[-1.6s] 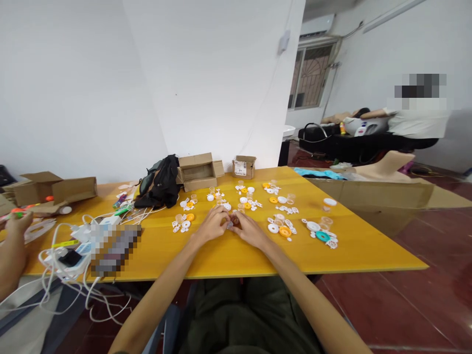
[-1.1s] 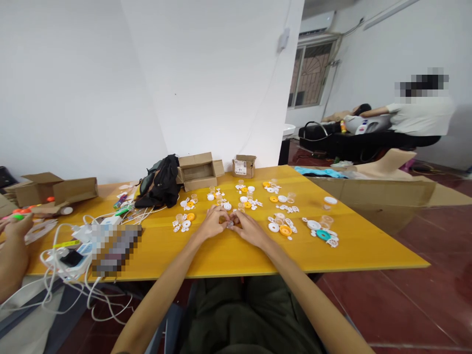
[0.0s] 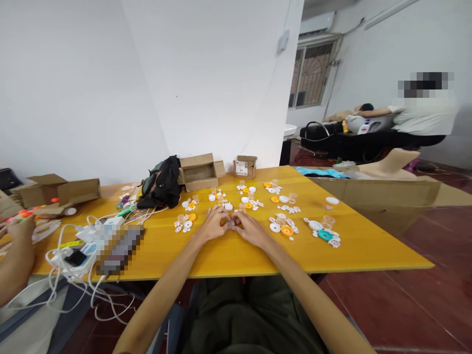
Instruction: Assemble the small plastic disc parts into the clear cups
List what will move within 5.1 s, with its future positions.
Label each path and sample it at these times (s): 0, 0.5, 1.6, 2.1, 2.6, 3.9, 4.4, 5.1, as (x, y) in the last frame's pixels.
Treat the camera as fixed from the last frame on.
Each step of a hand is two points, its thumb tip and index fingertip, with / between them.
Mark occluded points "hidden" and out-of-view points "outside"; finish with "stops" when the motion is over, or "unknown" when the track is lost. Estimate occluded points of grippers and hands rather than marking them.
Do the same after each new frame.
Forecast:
orange plastic disc lid: hidden hidden hidden (219, 222) (228, 221) stops
left hand: (228, 224)/(231, 226) (225, 225)/(229, 227) (219, 223)/(225, 221) (221, 228)/(222, 224) (228, 226)/(232, 218) (228, 227)/(232, 222) (229, 227)/(232, 223) (229, 229)/(232, 215)

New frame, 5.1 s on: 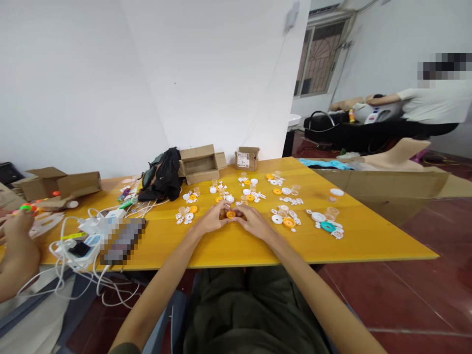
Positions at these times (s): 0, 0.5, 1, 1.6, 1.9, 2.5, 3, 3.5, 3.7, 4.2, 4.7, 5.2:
right hand: (231, 218)/(229, 217) (232, 217)/(230, 217) (233, 218)/(229, 216) (234, 217)/(230, 216) (233, 215)/(231, 215) (231, 213)/(231, 213) (231, 211)/(232, 212) (233, 217)/(231, 214) (232, 217)/(233, 215) (228, 206)/(229, 209) (229, 204)/(231, 207) (229, 202)/(231, 211)

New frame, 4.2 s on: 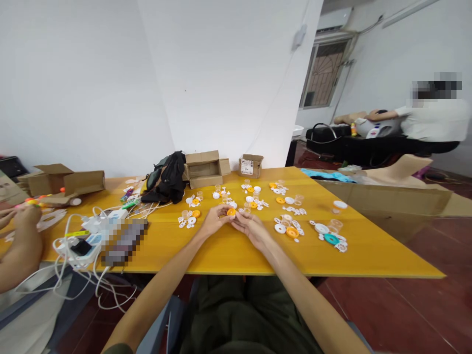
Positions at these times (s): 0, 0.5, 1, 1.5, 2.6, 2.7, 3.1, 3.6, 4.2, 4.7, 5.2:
orange plastic disc lid: (232, 212) (232, 213) (233, 214) (235, 215) (234, 213) (234, 213) (234, 212) (238, 211) (247, 208) (254, 207) (253, 207)
left hand: (236, 218)/(234, 211) (236, 218)/(234, 210) (237, 221)/(235, 212) (238, 221)/(237, 213) (236, 218)/(236, 211) (236, 218)/(237, 211) (235, 217)/(235, 211) (221, 205)/(223, 204) (218, 218)/(221, 219) (228, 218)/(233, 216) (238, 216)/(243, 213)
right hand: (231, 212)/(232, 215) (233, 210)/(234, 214) (233, 208)/(233, 217) (234, 208)/(235, 220) (235, 210)/(234, 209) (235, 210)/(234, 211) (233, 214)/(233, 211) (237, 211)/(238, 211) (247, 208)/(249, 209) (255, 207)/(256, 207) (253, 207)/(254, 208)

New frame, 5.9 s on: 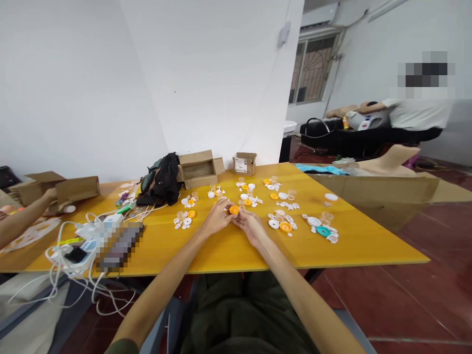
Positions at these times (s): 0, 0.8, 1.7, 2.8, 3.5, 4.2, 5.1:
orange plastic disc lid: (234, 209) (231, 217) stops
small white plastic disc part: hidden hidden (225, 216) (223, 206) stops
left hand: (234, 216)/(237, 210) (234, 223)/(235, 217) (223, 218)/(226, 216) (224, 206)/(224, 204) stops
right hand: (234, 207)/(234, 210) (232, 217)/(226, 219) (240, 214)/(234, 217) (226, 210)/(226, 212) (226, 209)/(227, 212) (224, 209)/(227, 213) (227, 210)/(219, 204)

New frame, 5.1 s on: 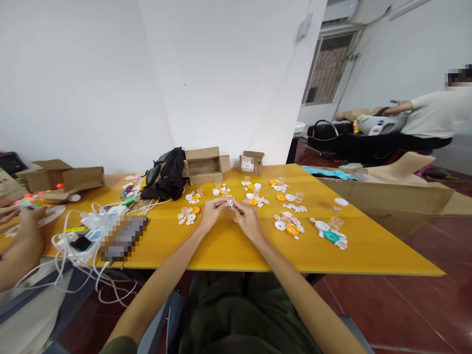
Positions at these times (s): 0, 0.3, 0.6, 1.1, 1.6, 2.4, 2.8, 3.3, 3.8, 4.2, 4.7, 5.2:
left hand: (232, 204)/(231, 201) (232, 205)/(231, 200) (232, 205)/(231, 200) (232, 205)/(231, 201) (233, 206)/(233, 203) (233, 205)/(233, 204) (233, 204)/(232, 203) (233, 204)/(232, 203) (233, 206)/(230, 205) (233, 206)/(230, 206) (234, 206)/(233, 206) (218, 218)/(221, 216)

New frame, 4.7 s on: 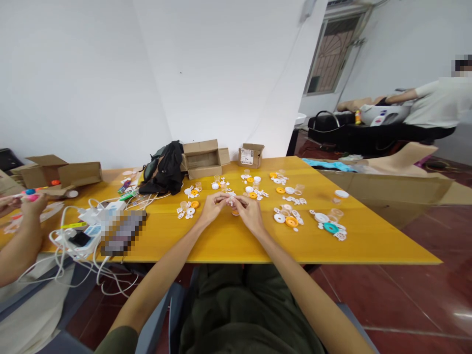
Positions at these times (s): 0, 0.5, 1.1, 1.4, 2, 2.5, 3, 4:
left hand: (233, 199)/(232, 200) (218, 212)/(220, 210) (229, 199)/(229, 196) (231, 201)/(231, 198) (228, 198)/(229, 196) (229, 198)/(230, 197) stops

